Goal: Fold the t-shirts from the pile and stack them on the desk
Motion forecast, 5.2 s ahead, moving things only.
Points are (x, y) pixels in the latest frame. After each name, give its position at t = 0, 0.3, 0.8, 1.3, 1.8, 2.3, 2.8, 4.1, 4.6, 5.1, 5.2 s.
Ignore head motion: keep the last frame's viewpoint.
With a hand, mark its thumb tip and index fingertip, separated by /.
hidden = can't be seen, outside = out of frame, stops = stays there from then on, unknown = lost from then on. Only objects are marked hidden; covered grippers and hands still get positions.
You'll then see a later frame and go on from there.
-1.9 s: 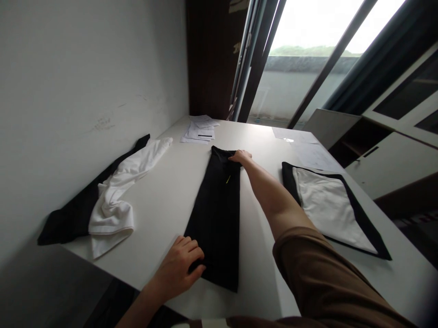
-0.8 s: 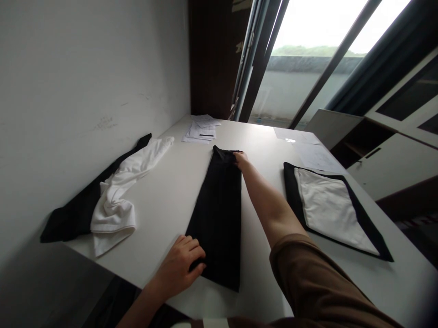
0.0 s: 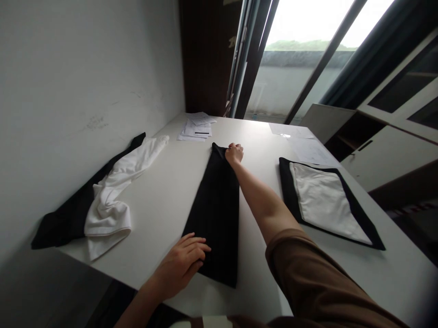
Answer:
black t-shirt with white lettering: (217, 212) (216, 213) (215, 208) (217, 203) (219, 206) (219, 206) (219, 206) (224, 240) (221, 201) (220, 191) (219, 192)
left hand: (200, 260)/(204, 265) (205, 267)/(207, 270) (208, 268)/(213, 250) (211, 275)/(218, 244) (206, 279)/(223, 248) (178, 241)/(201, 233) (182, 241)/(202, 232) (197, 284)/(203, 295) (208, 166)/(215, 175) (217, 156)/(214, 163) (215, 159)/(212, 164)
right hand: (229, 149)/(230, 147) (218, 146)/(221, 145) (216, 147)/(219, 148) (218, 147)/(219, 142) (222, 151)/(223, 146) (244, 210)/(234, 204) (236, 263)/(222, 247) unknown

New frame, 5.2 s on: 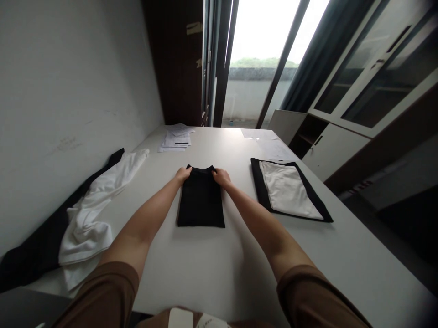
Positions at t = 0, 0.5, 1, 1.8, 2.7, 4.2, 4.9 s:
left hand: (194, 167)/(192, 172) (191, 168)/(189, 169) (216, 216)/(217, 203) (205, 202)/(205, 191) (203, 186)/(203, 180) (183, 224)/(189, 211) (202, 213)/(204, 209)
right hand: (212, 171)/(212, 174) (214, 172)/(215, 173) (213, 173)/(210, 168) (206, 180)/(207, 171) (205, 191)/(205, 181) (220, 227)/(215, 216) (216, 209)/(211, 207)

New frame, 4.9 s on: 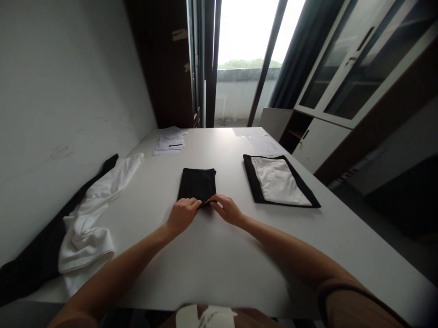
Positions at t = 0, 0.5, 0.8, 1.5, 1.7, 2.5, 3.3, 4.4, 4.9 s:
black t-shirt with white lettering: (198, 186) (208, 194) (217, 217) (285, 171) (281, 178) (277, 177) stops
white t-shirt: (90, 213) (90, 213) (90, 213) (90, 213) (90, 213) (90, 213) (90, 213) (117, 212) (180, 209)
left hand: (199, 209)/(201, 205) (220, 175)/(214, 177) (215, 158)/(213, 165) (191, 180)/(199, 188) (194, 181)/(200, 190) (200, 188)/(203, 195) (200, 193)/(202, 197) (149, 195)/(149, 196) (189, 177)/(190, 179)
right hand: (212, 203)/(208, 202) (219, 209)/(210, 200) unknown

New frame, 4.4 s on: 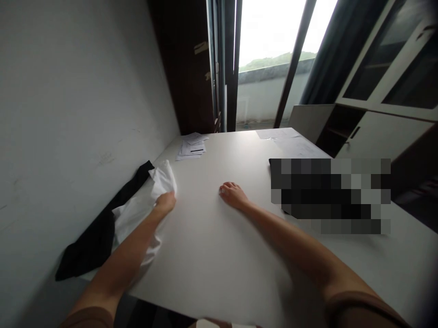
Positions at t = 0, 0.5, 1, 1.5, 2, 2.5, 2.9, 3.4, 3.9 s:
white t-shirt: (145, 211) (199, 216) (202, 219) (201, 221) (201, 220) (202, 219) (205, 221) (228, 204) (212, 198)
left hand: (172, 197)/(172, 198) (210, 182)/(210, 184) unknown
right hand: (221, 193)/(220, 189) (227, 183)/(224, 184) (211, 198)/(214, 200) (218, 196)/(216, 194) (228, 186)/(225, 186) (212, 193)/(213, 188) (225, 182)/(224, 181) (261, 177)/(263, 177) (253, 186)/(254, 186)

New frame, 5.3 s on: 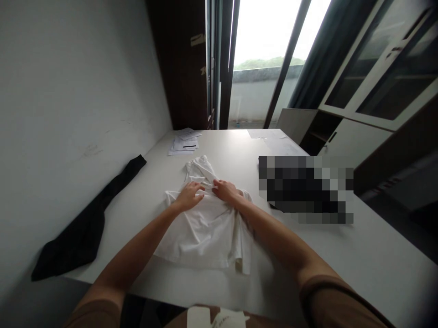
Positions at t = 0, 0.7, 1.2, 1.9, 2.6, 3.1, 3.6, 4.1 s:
white t-shirt: (205, 217) (199, 215) (197, 217) (196, 215) (201, 215) (201, 217) (203, 225) (200, 222)
left hand: (203, 196)/(206, 190) (161, 174)/(160, 177) (166, 177)/(164, 173) (151, 163)/(156, 165) (152, 160)/(147, 158) (183, 179)/(185, 176) (198, 225)/(205, 212) (207, 195)/(209, 188)
right hand: (214, 190)/(214, 187) (247, 171)/(242, 173) (237, 173)/(242, 166) (265, 162)/(261, 161) (274, 163)/(273, 165) (259, 162)/(259, 160) (233, 197)/(233, 193) (230, 217)/(229, 213)

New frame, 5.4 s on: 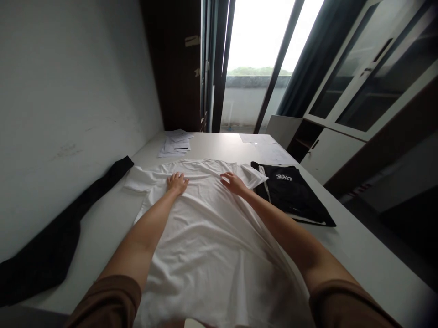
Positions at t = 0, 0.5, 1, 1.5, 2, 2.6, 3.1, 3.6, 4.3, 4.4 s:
white t-shirt: (209, 237) (203, 231) (198, 224) (200, 220) (199, 221) (195, 220) (194, 223) (194, 221) (199, 220) (199, 220)
left hand: (188, 179)/(185, 174) (183, 175)/(178, 170) (183, 171)/(178, 166) (185, 165)/(180, 161) (188, 162)/(182, 158) (175, 169)/(172, 164) (152, 180)/(149, 181) (150, 172)/(149, 174) (185, 188)/(186, 184) (210, 210)/(213, 207)
right hand: (222, 180)/(220, 177) (215, 174)/(215, 170) (213, 170)/(215, 165) (214, 172)/(216, 167) (222, 180)/(223, 175) (225, 176)/(227, 171) stops

